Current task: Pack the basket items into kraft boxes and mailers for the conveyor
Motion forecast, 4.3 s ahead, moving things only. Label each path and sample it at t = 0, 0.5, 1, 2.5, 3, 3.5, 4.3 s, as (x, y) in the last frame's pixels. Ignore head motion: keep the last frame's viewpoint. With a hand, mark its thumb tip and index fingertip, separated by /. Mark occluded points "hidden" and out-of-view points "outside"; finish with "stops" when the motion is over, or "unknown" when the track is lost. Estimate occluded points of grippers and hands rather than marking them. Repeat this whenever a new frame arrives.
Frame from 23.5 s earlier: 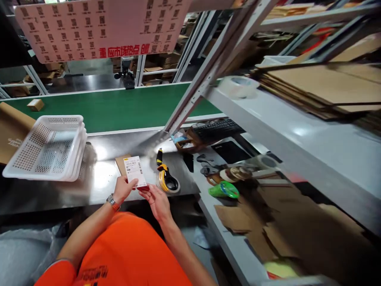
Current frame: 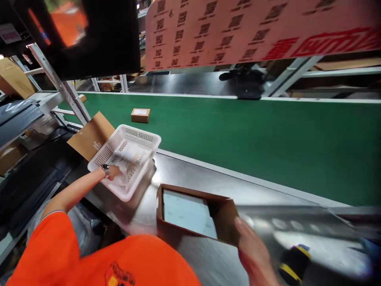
small white item in clear wrap: (132, 153) (132, 153) (132, 153) (127, 172) (133, 170) (139, 170) (178, 188)

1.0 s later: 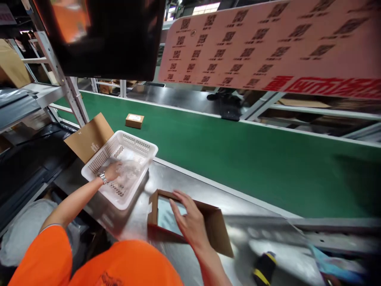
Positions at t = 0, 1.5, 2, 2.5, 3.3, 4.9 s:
small white item in clear wrap: (131, 164) (124, 177) (133, 176) (138, 177) (178, 198) (209, 229)
slim gray packaged item: hidden hidden hidden (106, 169) (106, 169) (120, 166)
left hand: (123, 173)/(122, 165) (113, 171)/(113, 175) (120, 168)/(119, 173) unknown
right hand: (174, 201)/(172, 194) (135, 187)/(128, 186) (132, 180)/(133, 179) (134, 179)/(138, 179) (160, 210)/(164, 214) (219, 242)/(219, 246)

